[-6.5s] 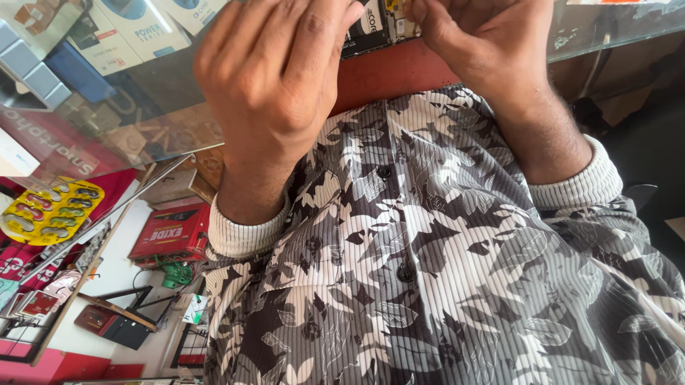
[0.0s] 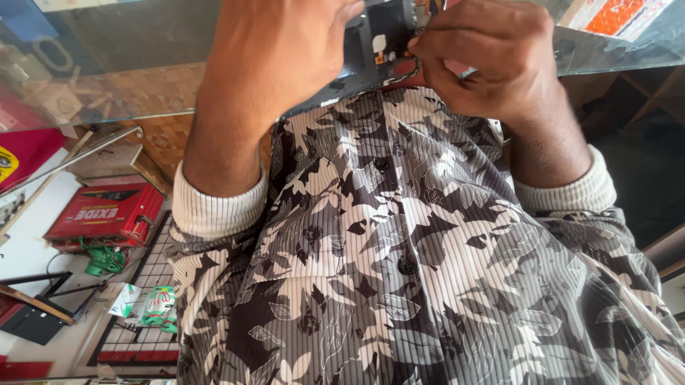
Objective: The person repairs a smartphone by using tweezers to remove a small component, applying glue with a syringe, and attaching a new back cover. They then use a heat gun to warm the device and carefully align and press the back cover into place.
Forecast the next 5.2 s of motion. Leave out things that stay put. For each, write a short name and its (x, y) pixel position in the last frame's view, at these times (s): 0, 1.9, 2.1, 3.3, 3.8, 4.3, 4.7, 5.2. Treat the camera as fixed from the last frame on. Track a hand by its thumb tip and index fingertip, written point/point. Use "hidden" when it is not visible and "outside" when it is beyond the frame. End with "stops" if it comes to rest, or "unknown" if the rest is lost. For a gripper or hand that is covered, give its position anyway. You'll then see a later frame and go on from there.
phone back cover with colorful print and black inner side: (348, 51) (376, 21) (377, 18) (396, 17) (406, 32) (407, 32) (410, 32) (414, 33)
left hand: (343, 11)/(347, 4) (345, 11)/outside (345, 1)/outside (373, 0)/outside (380, 20)/outside (386, 13)/outside (389, 11)/outside (396, 8)/outside
right hand: (431, 48)/(425, 50) (448, 10)/(449, 11) (433, 16)/(439, 9) unknown

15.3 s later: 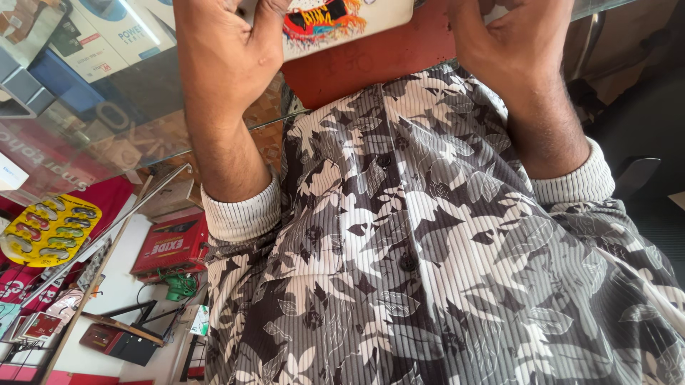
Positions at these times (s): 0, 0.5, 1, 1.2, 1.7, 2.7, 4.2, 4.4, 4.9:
phone back cover with colorful print and black inner side: (326, 19) (326, 23) (326, 27) (355, 26) (343, 50) (333, 37) (314, 54) (308, 52) (301, 53)
right hand: outside/(464, 17) (438, 5)/(441, 15) (439, 9)/(437, 10) (448, 21)/(446, 22) (460, 27)/(442, 29) (416, 46)/(415, 19) (393, 40)/(388, 39) (391, 43)/(383, 40) (374, 49)/(372, 49)

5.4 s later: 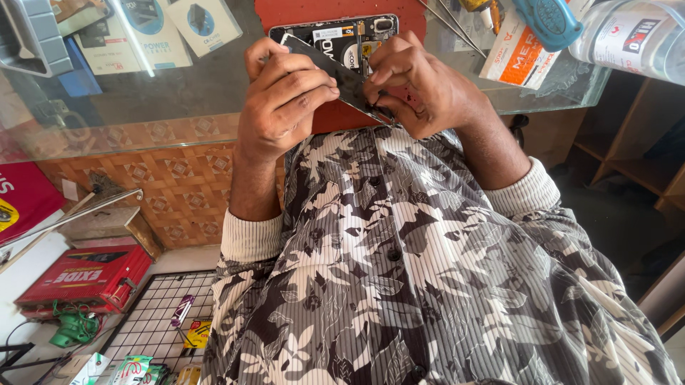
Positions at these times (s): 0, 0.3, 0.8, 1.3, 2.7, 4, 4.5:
phone back cover with colorful print and black inner side: (338, 77) (340, 76) (332, 74) (333, 74) (282, 96) (305, 81) (304, 76)
small fingerprint sensor with orange flex cable: hidden hidden (366, 93) (368, 93) (439, 23) hidden (394, 55)
left hand: (326, 88)/(334, 95) (333, 87)/(339, 92) (318, 80)/(326, 89) (315, 79)/(326, 90) (252, 79)/(247, 75) (305, 105)/(291, 77) (276, 68)/(286, 70)
right hand: (381, 96)/(381, 75) (386, 90)/(368, 74) (381, 93)/(384, 69) (380, 93)/(386, 76) (430, 30)/(426, 21) (392, 55)/(398, 53) (390, 58)/(398, 45)

